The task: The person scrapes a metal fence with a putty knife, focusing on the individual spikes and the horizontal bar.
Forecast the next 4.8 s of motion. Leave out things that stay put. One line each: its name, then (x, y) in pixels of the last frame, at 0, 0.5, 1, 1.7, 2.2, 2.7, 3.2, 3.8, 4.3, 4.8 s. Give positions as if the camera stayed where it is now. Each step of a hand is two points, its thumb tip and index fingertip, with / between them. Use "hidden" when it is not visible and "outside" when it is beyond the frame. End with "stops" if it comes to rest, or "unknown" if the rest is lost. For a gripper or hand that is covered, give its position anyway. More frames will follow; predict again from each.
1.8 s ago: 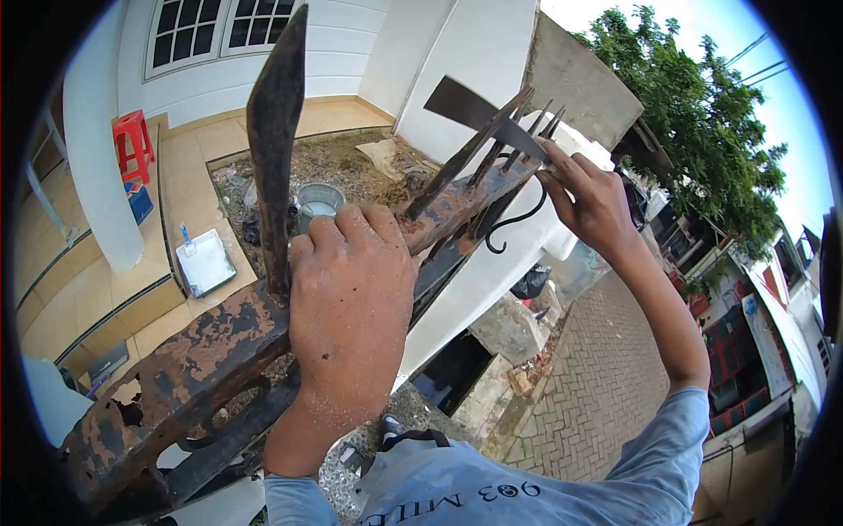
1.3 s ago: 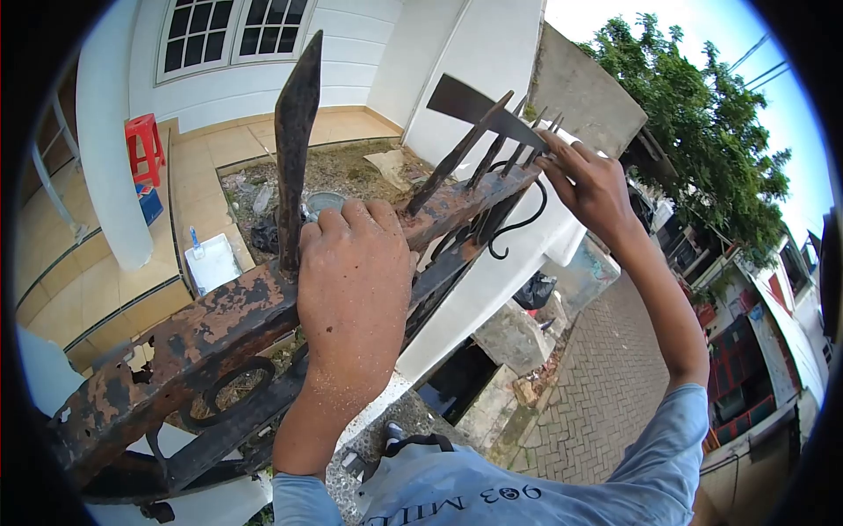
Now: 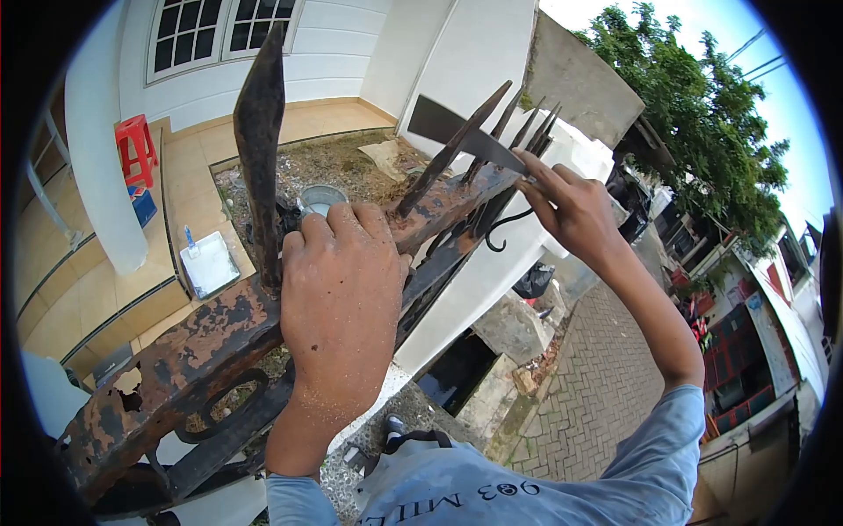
metal putty knife with wooden handle: (485, 145) (491, 126) (472, 162) (481, 142) (478, 143) (477, 133) (492, 135) (473, 148) (462, 155) (471, 137)
left hand: (391, 264)/(350, 226) (392, 262)/(353, 228) (392, 264)/(353, 230) (390, 261)/(353, 226) (391, 263)/(353, 230) (389, 260)/(349, 222) (381, 256)/(350, 230) (381, 253)/(349, 228) (362, 242)/(347, 224) (378, 262)/(345, 227)
right hand: (526, 187)/(519, 145) (525, 177)/(518, 141) (519, 184)/(511, 151) (513, 188)/(507, 153) (524, 190)/(517, 151) (519, 181)/(513, 135) (531, 191)/(529, 147) (510, 204)/(510, 155) (503, 209)/(485, 151) (514, 208)/(490, 140)

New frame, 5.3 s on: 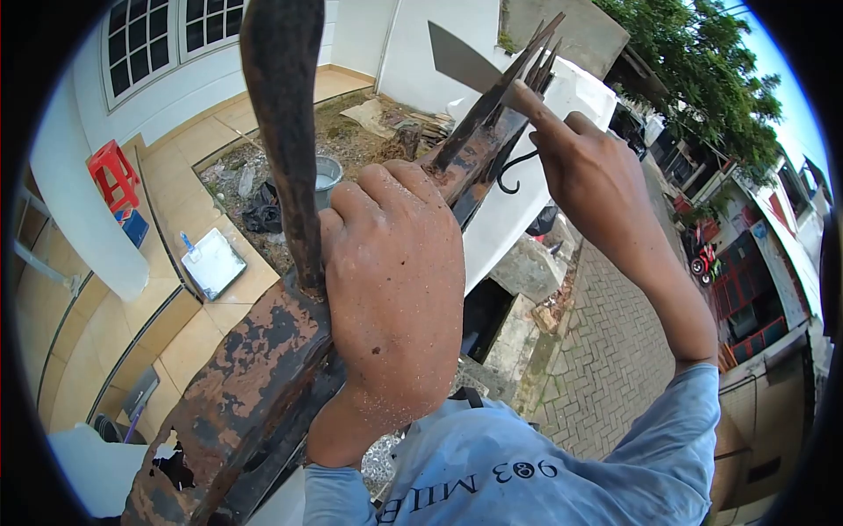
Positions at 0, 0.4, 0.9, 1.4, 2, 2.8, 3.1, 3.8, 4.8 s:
metal putty knife with wooden handle: (498, 83) (507, 90) (493, 112) (511, 98) (518, 87) (503, 99) (498, 105) (508, 99) (497, 120)
left hand: (398, 213)/(374, 184) (415, 229)/(374, 191) (407, 228)/(374, 191) (421, 231)/(377, 188) (427, 230)/(373, 177) (433, 226)/(392, 186) (439, 225)/(404, 185) (435, 223)/(403, 188) (436, 224)/(403, 193)
right hand: (546, 147)/(522, 82) (554, 147)/(532, 93) (543, 167)/(530, 118) (548, 152)/(542, 107) (547, 128)/(546, 90) (533, 123)/(538, 100) (528, 116)/(537, 91) (534, 93)/(543, 81) (519, 121)/(528, 107)

